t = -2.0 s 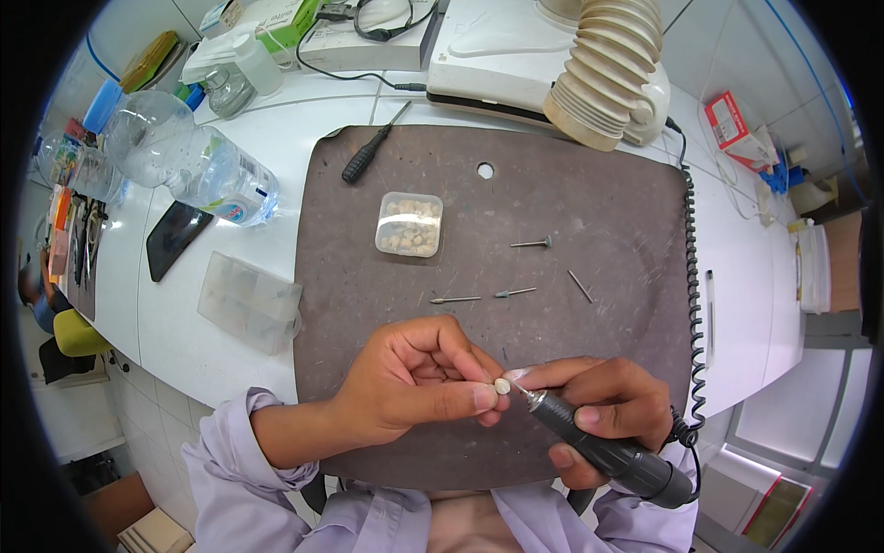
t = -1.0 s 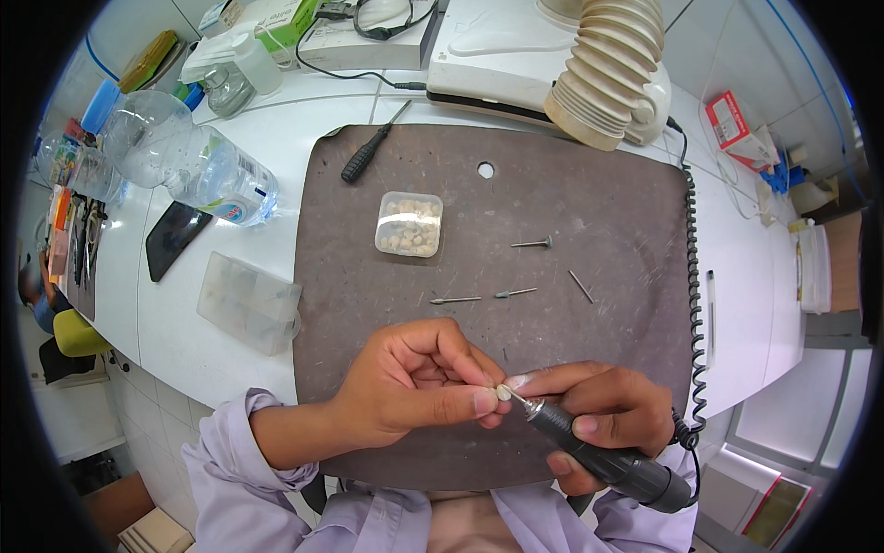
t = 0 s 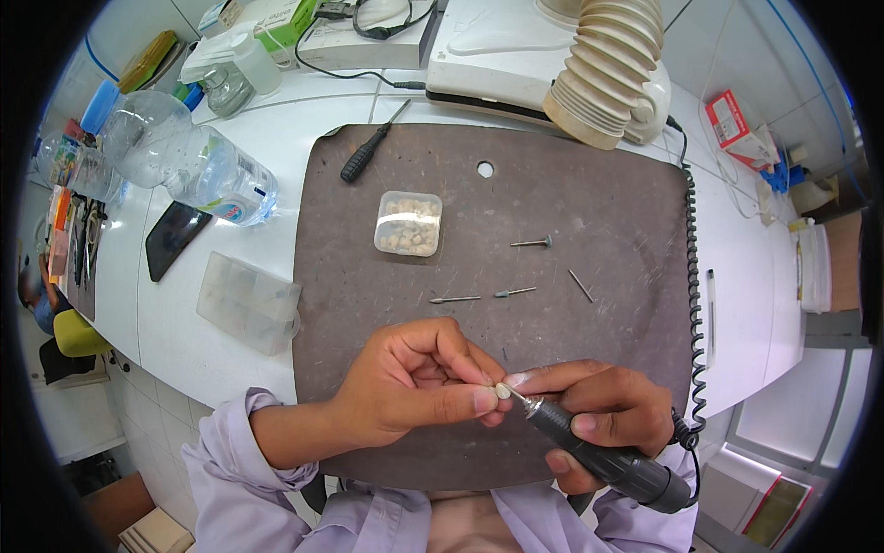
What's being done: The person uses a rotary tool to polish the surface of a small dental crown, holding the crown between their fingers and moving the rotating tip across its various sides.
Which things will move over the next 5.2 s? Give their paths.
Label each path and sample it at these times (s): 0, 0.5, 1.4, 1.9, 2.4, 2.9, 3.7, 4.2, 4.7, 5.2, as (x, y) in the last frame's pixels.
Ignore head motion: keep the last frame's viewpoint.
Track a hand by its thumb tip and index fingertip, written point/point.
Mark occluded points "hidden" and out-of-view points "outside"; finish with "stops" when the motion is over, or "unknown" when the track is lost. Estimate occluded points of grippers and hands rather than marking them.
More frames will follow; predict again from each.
dark gray corded rotary tool: (606, 455) (609, 449) (594, 399) (592, 403) (620, 427) (613, 430) (613, 437) (608, 440) stops
left hand: (478, 403)/(469, 386) (478, 407)/(466, 389) (487, 406)/(505, 387) (489, 404)/(500, 364) stops
right hand: (540, 457)/(577, 424) (539, 453)/(582, 425) (520, 409)/(551, 389) (529, 419)/(540, 394) (554, 443)/(564, 390) (546, 438)/(567, 401) (542, 441)/(559, 407) stops

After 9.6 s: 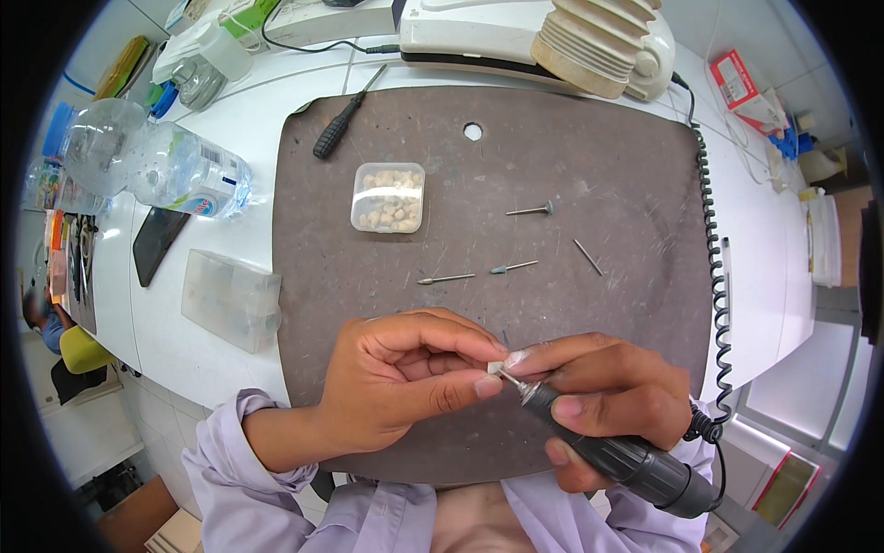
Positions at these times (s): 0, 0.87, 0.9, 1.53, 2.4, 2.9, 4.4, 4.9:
left hand: (478, 394)/(496, 354) (485, 396)/(477, 358) (485, 396)/(477, 358) (485, 398)/(473, 358) (486, 397)/(473, 359) (480, 398)/(478, 361) stops

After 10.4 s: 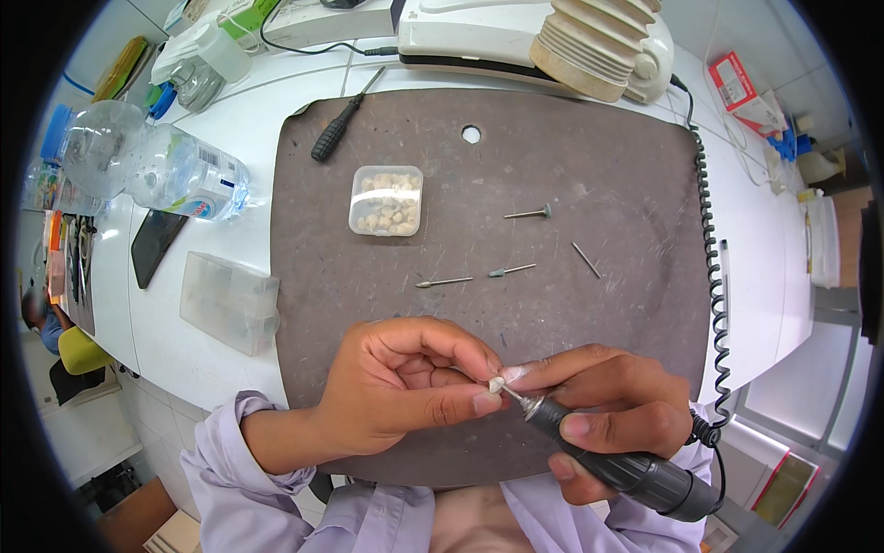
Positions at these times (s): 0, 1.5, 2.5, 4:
dark gray corded rotary tool: (619, 458) (630, 440) (638, 435) (636, 446)
left hand: (482, 408)/(478, 369) (484, 399)/(483, 361) (482, 394)/(486, 356) (468, 381)/(474, 362)
right hand: (537, 460)/(574, 428) (550, 453)/(581, 408) (553, 450)/(593, 400) (557, 457)/(570, 419)

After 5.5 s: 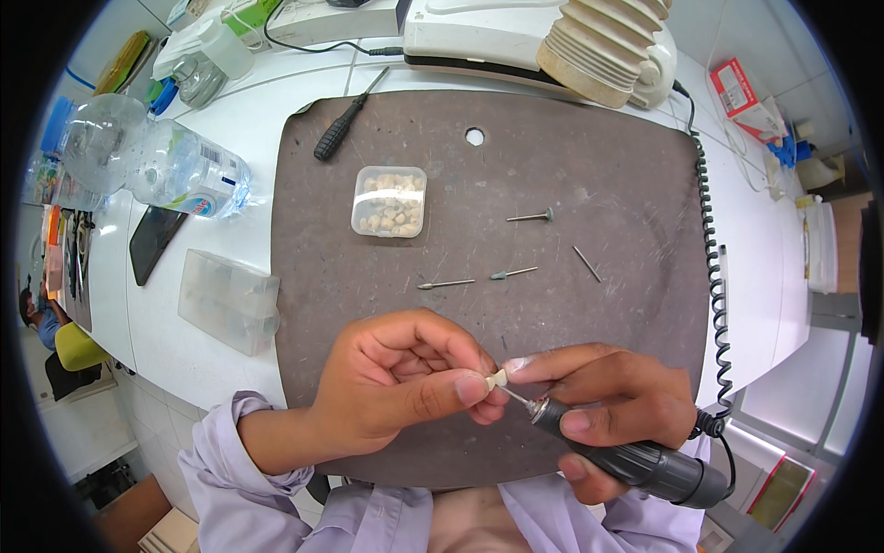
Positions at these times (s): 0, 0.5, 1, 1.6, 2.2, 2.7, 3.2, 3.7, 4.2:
dark gray corded rotary tool: (627, 452) (625, 451) (623, 453) (624, 452) (621, 456) (627, 455) (619, 466) (609, 468) (606, 467)
right hand: (552, 464)/(574, 424) (549, 459)/(575, 422) (545, 457)/(574, 424) (545, 457)/(572, 425) (543, 458)/(570, 425) (551, 466)/(575, 430) (546, 460)/(561, 435) (538, 453)/(549, 439) (530, 460)/(548, 446)

